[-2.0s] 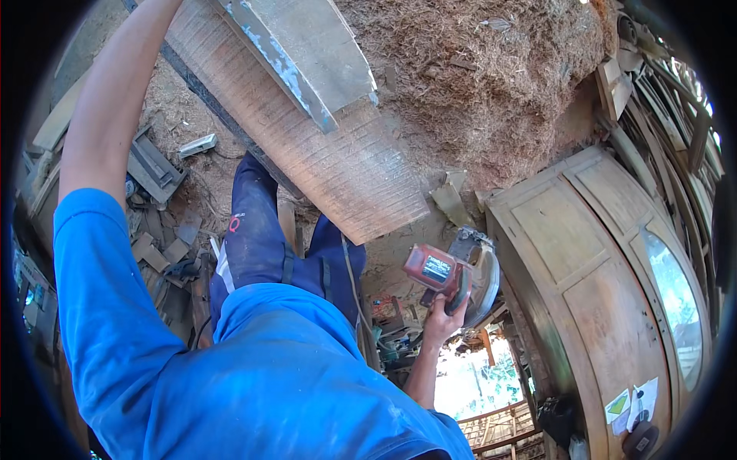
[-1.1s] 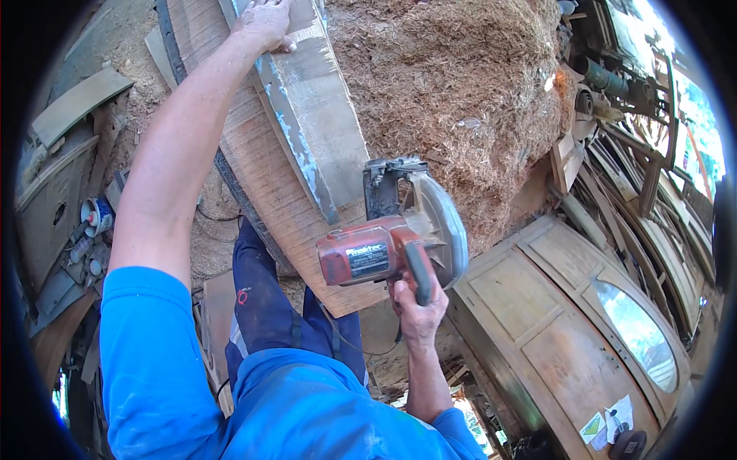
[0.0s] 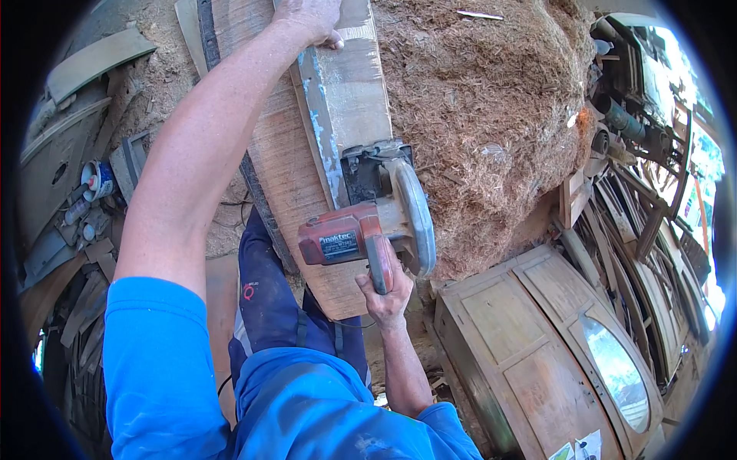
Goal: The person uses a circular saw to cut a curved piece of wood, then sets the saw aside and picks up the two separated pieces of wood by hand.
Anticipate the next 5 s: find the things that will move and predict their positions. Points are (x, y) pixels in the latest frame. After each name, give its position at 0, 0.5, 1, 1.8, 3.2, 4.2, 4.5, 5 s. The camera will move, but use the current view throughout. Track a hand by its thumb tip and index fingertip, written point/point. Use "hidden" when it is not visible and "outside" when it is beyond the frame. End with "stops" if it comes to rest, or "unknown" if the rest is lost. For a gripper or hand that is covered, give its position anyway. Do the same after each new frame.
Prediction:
red circular saw: (374, 216) (371, 206) (370, 200) (366, 187) (359, 159) (354, 138) (352, 130) (349, 123)
left hand: (337, 43)/outside (338, 44)/outside (337, 44)/outside (338, 44)/outside (341, 37)/outside (338, 44)/outside (339, 47)/outside (335, 21)/outside
right hand: (355, 274)/(385, 240) (352, 264)/(384, 228) (348, 259)/(382, 222) (345, 248)/(381, 209) (341, 222)/(376, 178) (334, 196)/(372, 152) (331, 188)/(370, 143) (332, 178)/(369, 134)

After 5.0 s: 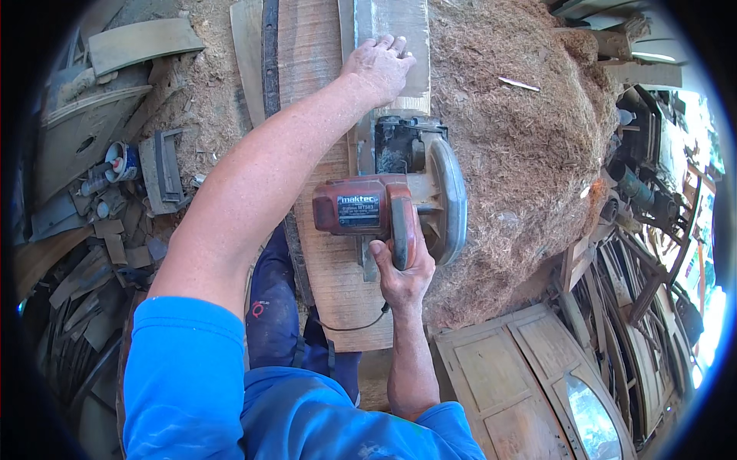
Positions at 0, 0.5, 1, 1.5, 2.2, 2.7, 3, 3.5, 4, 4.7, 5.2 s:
red circular saw: (394, 193) (395, 193) (395, 178) (395, 168) (396, 155) (395, 149) (397, 150) (400, 146) (401, 148) (401, 145) (398, 140)
left hand: (392, 81)/(405, 58) (390, 62)/(413, 18) (389, 67)/(411, 19) (390, 67)/(412, 19) (389, 69)/(414, 22) (387, 62)/(412, 21) (390, 62)/(410, 14) (384, 51)/(406, 13) (384, 39)/(407, 13) (385, 45)/outside (385, 51)/(410, 3)

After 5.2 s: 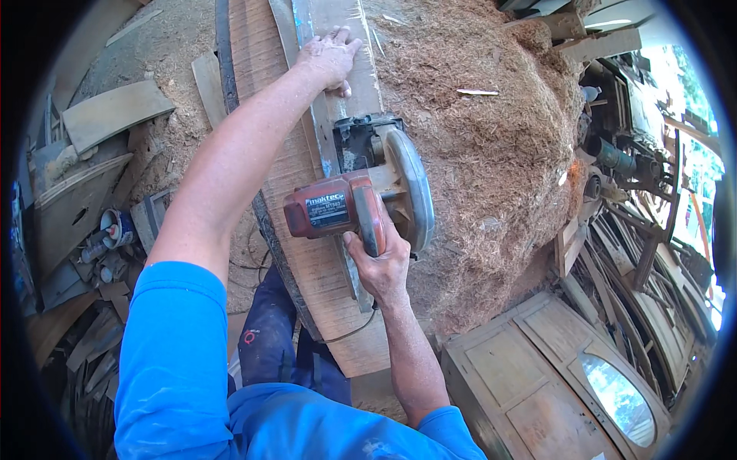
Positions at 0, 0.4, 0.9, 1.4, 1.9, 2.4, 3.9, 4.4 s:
red circular saw: (364, 187) (364, 181) (363, 176) (362, 168) (358, 159) (355, 146) (369, 124) (354, 123)
left hand: (340, 96)/(355, 42) (341, 95)/(355, 42) (341, 97)/(356, 44) (341, 85)/(357, 45) (336, 75)/(356, 45) (333, 68)/(357, 48) (312, 116)/(329, 95) (398, 298)/(395, 268)
right hand: (348, 237)/(373, 196) (347, 231)/(373, 189) (346, 224)/(373, 180) (344, 216)/(372, 173) (342, 204)/(370, 162) (340, 193)/(368, 149) (333, 162)/(368, 123) (334, 156)/(361, 117)

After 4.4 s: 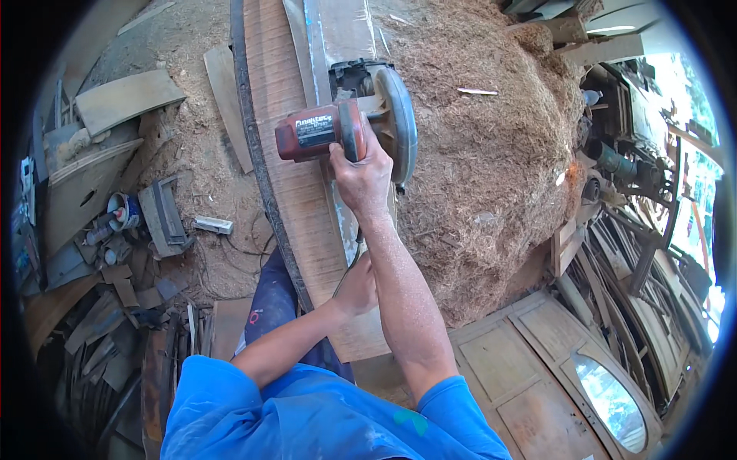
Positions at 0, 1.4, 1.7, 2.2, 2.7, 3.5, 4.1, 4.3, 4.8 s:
red circular saw: (354, 117) (342, 97) (344, 93) (339, 80) (336, 70) (336, 49) (333, 36) (333, 31) (336, 21)
left hand: (392, 282)/(390, 254) (392, 240)/(387, 212) (391, 237)/(390, 208) (392, 237)/(386, 212) (393, 237)/(387, 210) (400, 239)/(392, 212) stops
right hand: (334, 146)/(360, 112) (331, 120)/(349, 84) (333, 111)/(348, 78) (333, 95)/(344, 62) (331, 81)/(340, 50) (332, 57)/(336, 37) (328, 38)/(330, 27) (329, 33)/(331, 24) (327, 16)/(331, 8)

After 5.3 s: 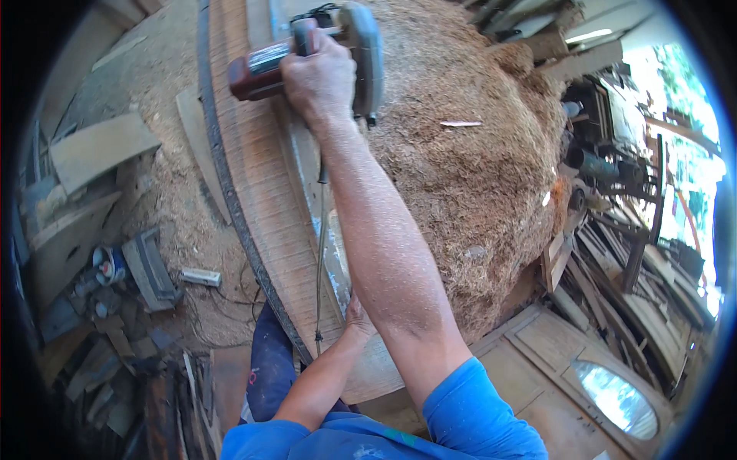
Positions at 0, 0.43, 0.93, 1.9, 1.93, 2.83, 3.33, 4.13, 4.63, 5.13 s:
red circular saw: (317, 60) (323, 48) (326, 44) (387, 93) (413, 114) (473, 399) (504, 300) (490, 277) stops
long board with blue-painted strip: (305, 144) (305, 144) (305, 144) (305, 144) (305, 144) (305, 144) (305, 144) (305, 144) (349, 168) (292, 154)
left hand: (396, 300)/(388, 273) (390, 296)/(378, 270) (386, 295)/(376, 271) (378, 294)/(363, 269) (377, 292)/(360, 266) (372, 266)/(370, 246) (370, 267)/(367, 250) (398, 275)/(385, 247) (342, 272)/(315, 253) (274, 239)/(280, 242)
right hand: (295, 53)/(301, 48) (290, 50)/(305, 36) (278, 37)/(295, 27) (330, 111)/(370, 81) (345, 134)/(393, 99) (432, 405)/(430, 400) (469, 303)/(470, 294) (442, 285)/(446, 271) (380, 312)/(389, 281) (356, 296)/(387, 263)

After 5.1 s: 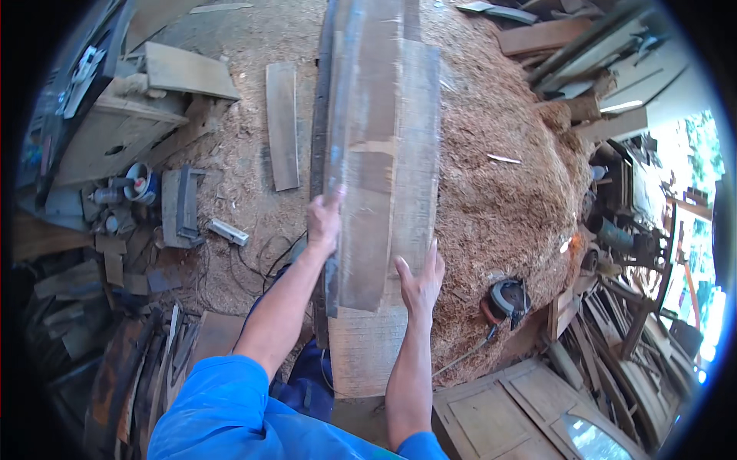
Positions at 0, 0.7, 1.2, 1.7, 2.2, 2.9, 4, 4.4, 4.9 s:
short wooden plank: (418, 172) (433, 222) (266, 206) (254, 188) (257, 172) (248, 136) (271, 151) (280, 112) (298, 104)
left hand: (342, 188)/(339, 201) (370, 220)/(342, 196) (280, 236)/(300, 245) (255, 209)/(269, 224) (250, 189)/(266, 208) (259, 173)/(283, 168) (268, 170)/(253, 188) (275, 124)/(258, 138) (289, 254)/(280, 259)
right hand: (397, 263)/(433, 239) (409, 341)/(428, 302) (295, 339)/(304, 294) (425, 198)/(445, 193) (422, 206)/(435, 206) (418, 208)/(432, 210) (416, 210)/(428, 211) (424, 210)/(437, 212) (416, 207)/(428, 207)

